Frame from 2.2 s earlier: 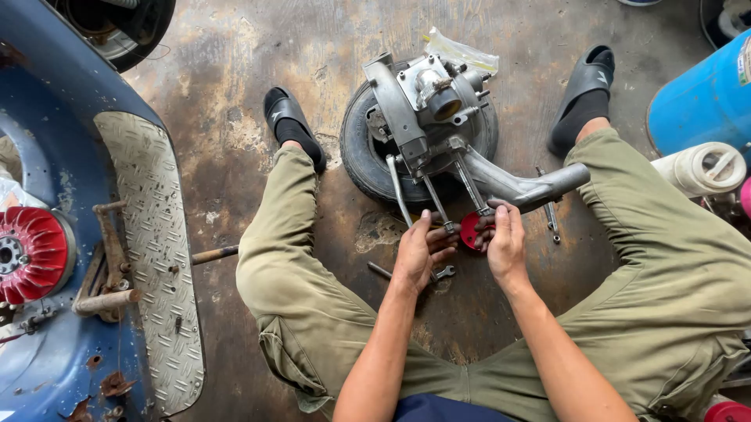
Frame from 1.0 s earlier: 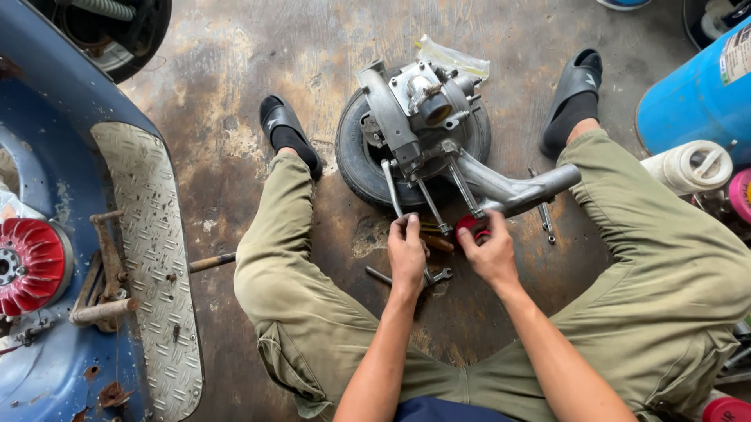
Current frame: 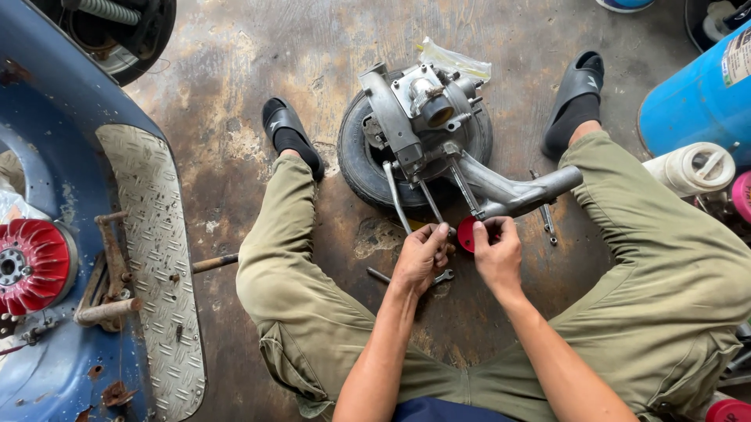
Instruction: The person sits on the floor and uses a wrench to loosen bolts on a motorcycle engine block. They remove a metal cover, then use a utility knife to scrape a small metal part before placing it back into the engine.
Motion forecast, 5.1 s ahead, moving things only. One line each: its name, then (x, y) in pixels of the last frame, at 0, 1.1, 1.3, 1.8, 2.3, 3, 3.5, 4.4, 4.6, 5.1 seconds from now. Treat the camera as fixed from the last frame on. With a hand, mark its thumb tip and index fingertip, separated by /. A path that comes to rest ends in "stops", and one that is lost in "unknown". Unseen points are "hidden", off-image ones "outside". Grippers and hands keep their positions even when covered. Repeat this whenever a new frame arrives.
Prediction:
left hand: (444, 225)/(445, 236) (399, 211)/(416, 212) (412, 196)/(424, 197) (423, 176)/(425, 191) (425, 177)/(426, 192) (429, 179)/(419, 198) (427, 172)/(418, 196) (425, 170)/(419, 182) (418, 178)/(417, 181) (424, 197)/(418, 176)
right hand: (478, 221)/(484, 222) (449, 227)/(448, 241) (451, 225)/(442, 241) (459, 229)/(457, 238) (458, 237)/(455, 235) (476, 241)/(473, 238) (484, 239)/(482, 235) (516, 228)/(510, 219) (469, 206)/(459, 191) (438, 186)/(431, 173)

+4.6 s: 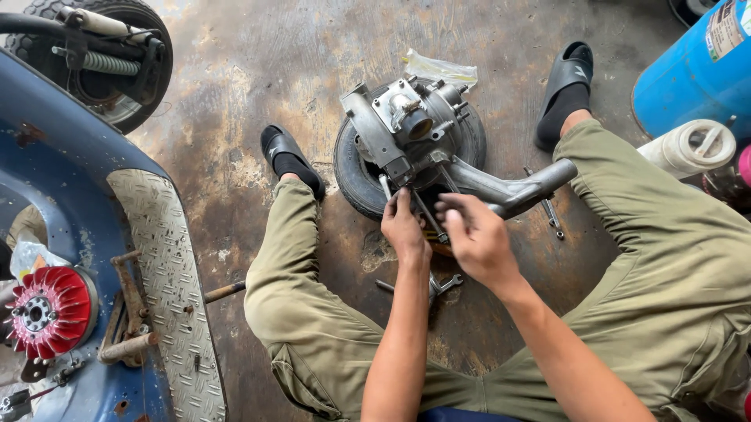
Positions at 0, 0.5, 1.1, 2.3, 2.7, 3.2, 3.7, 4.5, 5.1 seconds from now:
left hand: (403, 189)/(404, 192) (412, 207)/(403, 188) (413, 207)/(404, 187) (409, 211)/(409, 195) (410, 219)/(419, 205) (416, 238)/(430, 226) (416, 235)/(421, 223) (414, 236)/(417, 222) (419, 232)/(423, 218)
right hand: (450, 211)/(439, 198) (421, 196)/(413, 184) (420, 189)/(414, 184) (428, 198)/(417, 192) (441, 210)/(423, 204) (457, 231)/(441, 230) (444, 172)/(457, 166) (447, 171)/(453, 166) (458, 173)/(467, 179)

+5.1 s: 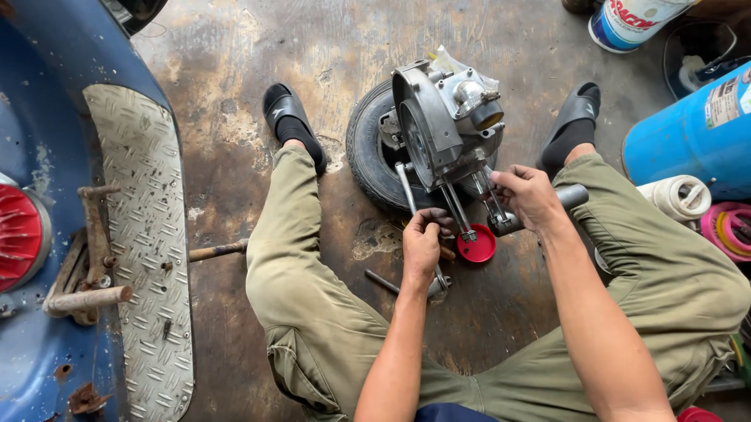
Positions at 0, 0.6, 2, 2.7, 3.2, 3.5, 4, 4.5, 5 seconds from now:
left hand: (434, 226)/(442, 214) (441, 223)/(446, 218) (449, 219)/(469, 222) (459, 232)/(486, 234) (460, 227)/(487, 233) (466, 230)/(487, 238) (475, 235)/(493, 241) (468, 240)/(492, 239) (465, 237)/(490, 235)
right hand: (494, 175)/(501, 184) (500, 213)/(502, 189) (532, 208)/(513, 216) (554, 193)/(525, 204) (543, 197)/(521, 217) (518, 205)/(507, 221) (525, 215)/(511, 230) (537, 213)/(518, 225) (541, 212)/(520, 223)

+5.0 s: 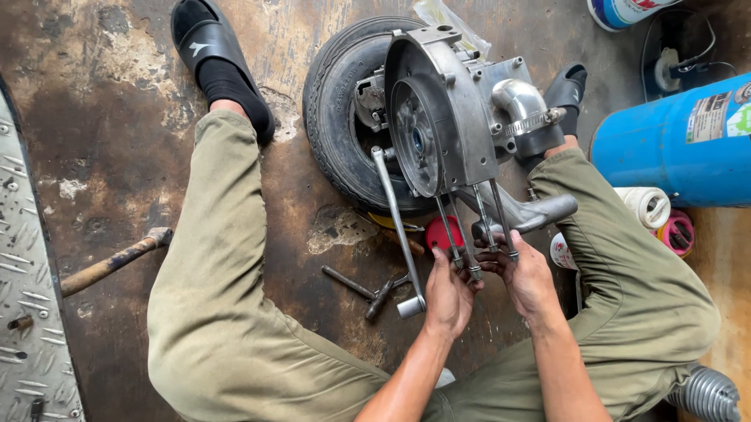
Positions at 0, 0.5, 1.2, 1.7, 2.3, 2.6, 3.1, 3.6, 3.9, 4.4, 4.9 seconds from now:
left hand: (431, 247)/(459, 247) (433, 244)/(459, 247) (434, 244)/(458, 250) (432, 245)/(458, 252) (438, 245)/(462, 254) (438, 247)/(461, 255) (423, 246)/(457, 252) (389, 248)/(418, 247) (366, 241)/(390, 230) (402, 223)/(405, 206) (404, 216)/(411, 203)
right hand: (517, 232)/(491, 236) (517, 230)/(490, 237) (494, 240)/(483, 241) (480, 250)/(488, 241) (481, 249)/(489, 242) (481, 248)/(489, 242) (482, 255)/(486, 247) (506, 253)/(501, 242) (524, 259)/(517, 246) (539, 263)/(530, 250) (534, 252)/(526, 234)

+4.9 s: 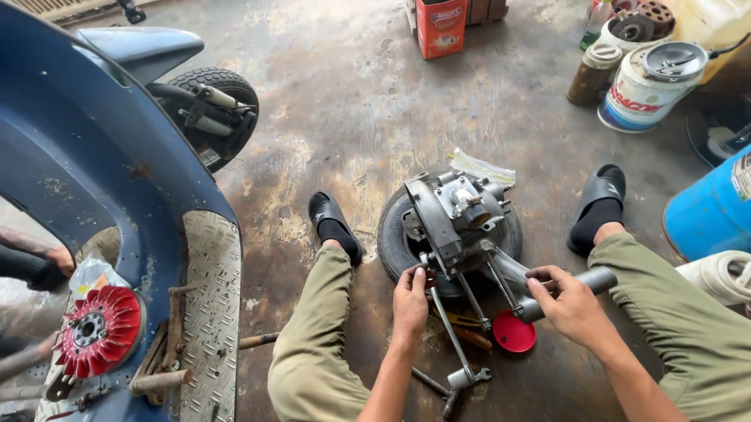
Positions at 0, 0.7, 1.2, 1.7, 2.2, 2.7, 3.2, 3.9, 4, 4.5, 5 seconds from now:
silver scooter engine block: (466, 234) (466, 234) (466, 234) (466, 234) (465, 219) (448, 212) (449, 210) (445, 202) stops
left hand: (420, 273)/(429, 266) (427, 287)/(439, 292) (418, 281)/(436, 296) (414, 283)/(430, 288) (412, 272)/(426, 280) (391, 251)/(404, 264) (390, 256)/(403, 269) (442, 304)/(425, 270) (441, 303)/(426, 270) (433, 297)/(425, 268) (433, 296)/(423, 267)
right hand: (535, 286)/(531, 277) (510, 281)/(520, 260) (495, 283)/(518, 271) (498, 284)/(515, 270) (494, 286)/(511, 271) (469, 288)/(486, 272) (468, 286)/(486, 266) (469, 293)/(469, 266) (462, 298)/(465, 267) stops

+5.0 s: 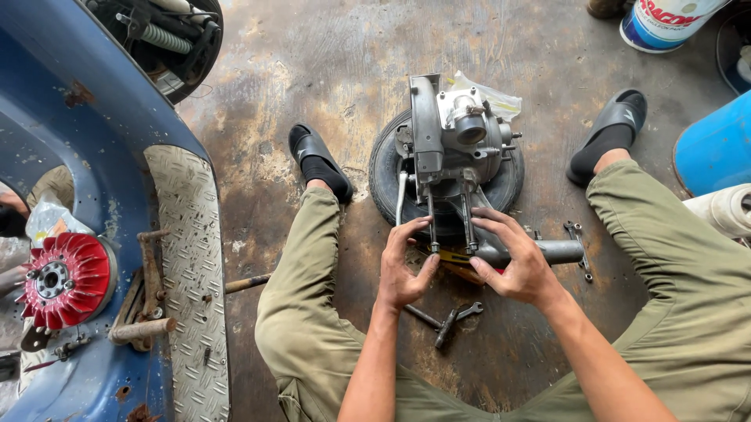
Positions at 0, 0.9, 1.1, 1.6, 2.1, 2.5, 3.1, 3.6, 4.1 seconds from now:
left hand: (438, 254)/(427, 222) (418, 251)/(417, 228) (438, 264)/(433, 235) (433, 262)/(428, 237) (433, 257)/(431, 243) stops
right hand: (472, 261)/(472, 221) (497, 244)/(488, 230) (466, 259)/(467, 233) (464, 258)/(469, 232) (464, 255)/(466, 233) (464, 253)/(467, 237) (462, 253)/(468, 239) (464, 250)/(470, 234) (465, 247)/(466, 240)

